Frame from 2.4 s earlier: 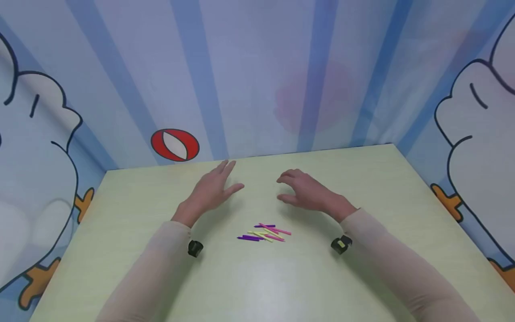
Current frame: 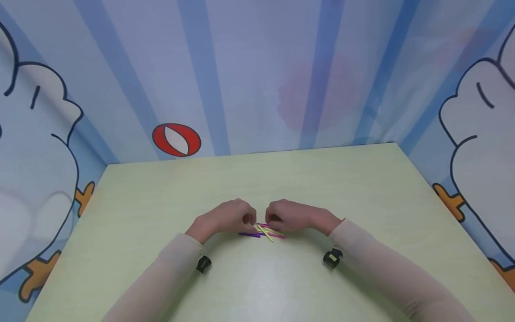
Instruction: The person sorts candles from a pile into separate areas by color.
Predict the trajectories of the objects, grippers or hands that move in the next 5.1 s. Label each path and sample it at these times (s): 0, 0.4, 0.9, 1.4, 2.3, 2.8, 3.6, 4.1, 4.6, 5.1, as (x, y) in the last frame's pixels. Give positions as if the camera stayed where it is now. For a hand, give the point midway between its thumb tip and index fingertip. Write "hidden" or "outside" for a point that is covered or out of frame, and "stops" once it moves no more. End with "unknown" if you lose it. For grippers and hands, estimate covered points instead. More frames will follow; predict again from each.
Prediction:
purple candle: (263, 224) (264, 224) (263, 219) (264, 203) (270, 182) stops
right hand: (267, 220) (269, 222) (268, 219) (269, 204) (273, 184) (272, 183) (270, 183) (272, 183) (271, 191) (269, 205)

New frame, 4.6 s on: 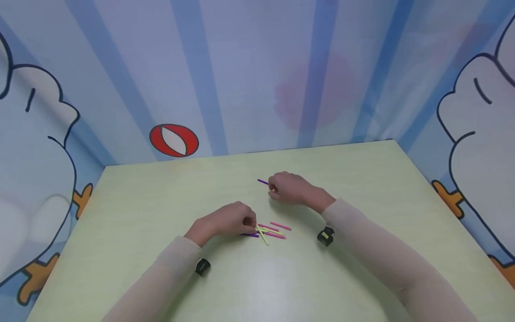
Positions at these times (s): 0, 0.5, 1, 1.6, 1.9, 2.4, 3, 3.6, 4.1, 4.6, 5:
yellow candle: hidden hidden hidden hidden hidden (256, 226) (247, 217) (229, 215) (218, 216) (210, 215) (208, 217)
left hand: (255, 227) (254, 226) (254, 227) (254, 226) (253, 225) (248, 223) (241, 216) (224, 215) (214, 216) (207, 216) (206, 217)
right hand: (270, 191) (267, 205) (270, 219) (268, 224) stops

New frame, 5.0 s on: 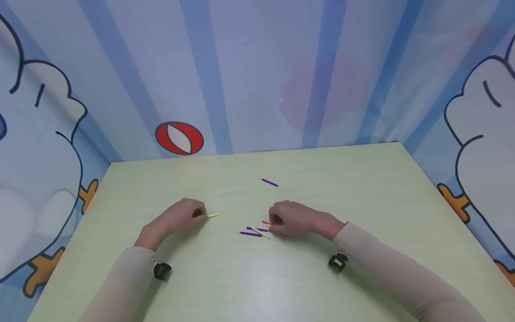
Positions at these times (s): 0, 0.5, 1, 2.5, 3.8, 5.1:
yellow candle: (268, 226) (268, 226) (268, 226) (268, 226) (268, 225) (263, 209)
left hand: (210, 215) (209, 216) (209, 215) (252, 223) stops
right hand: (271, 223) (271, 223) (271, 223) (271, 223) (273, 221) (264, 208)

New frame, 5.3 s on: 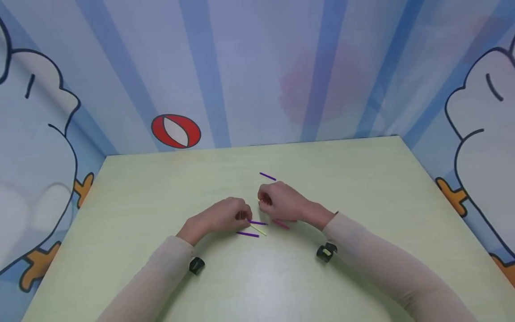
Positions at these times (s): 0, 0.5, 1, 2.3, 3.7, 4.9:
yellow candle: (260, 201) (258, 198) (261, 191) (270, 177) (268, 176) (268, 190)
right hand: (260, 200) (259, 197) (261, 191) (269, 175) (268, 175) (268, 188)

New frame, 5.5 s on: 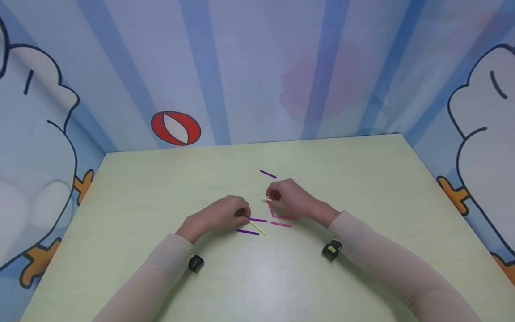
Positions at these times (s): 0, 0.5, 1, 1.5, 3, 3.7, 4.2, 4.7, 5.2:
yellow candle: (267, 199) (267, 201) (269, 203) (270, 207) (268, 207) (269, 208) stops
purple candle: (258, 220) (258, 220) (258, 220) (258, 220) (258, 211) (257, 189) (261, 180) (262, 178) (265, 176)
left hand: (249, 216) (249, 216) (249, 216) (249, 216) (250, 207) (250, 188) (254, 179) (256, 176) (258, 175)
right hand: (267, 197) (268, 198) (270, 201) (270, 204) (269, 204) (271, 205) stops

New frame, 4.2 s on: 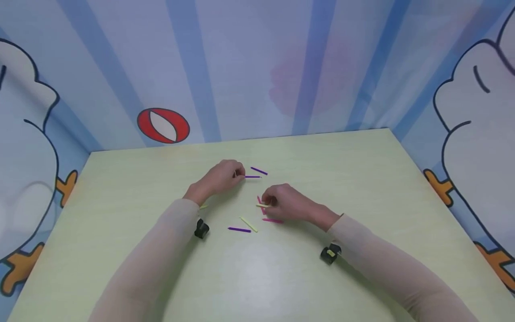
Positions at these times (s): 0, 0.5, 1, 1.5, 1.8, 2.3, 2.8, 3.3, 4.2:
left hand: (245, 176) (247, 173) (249, 172) (250, 171) (249, 171) (242, 180) (245, 200) (245, 212) (243, 210)

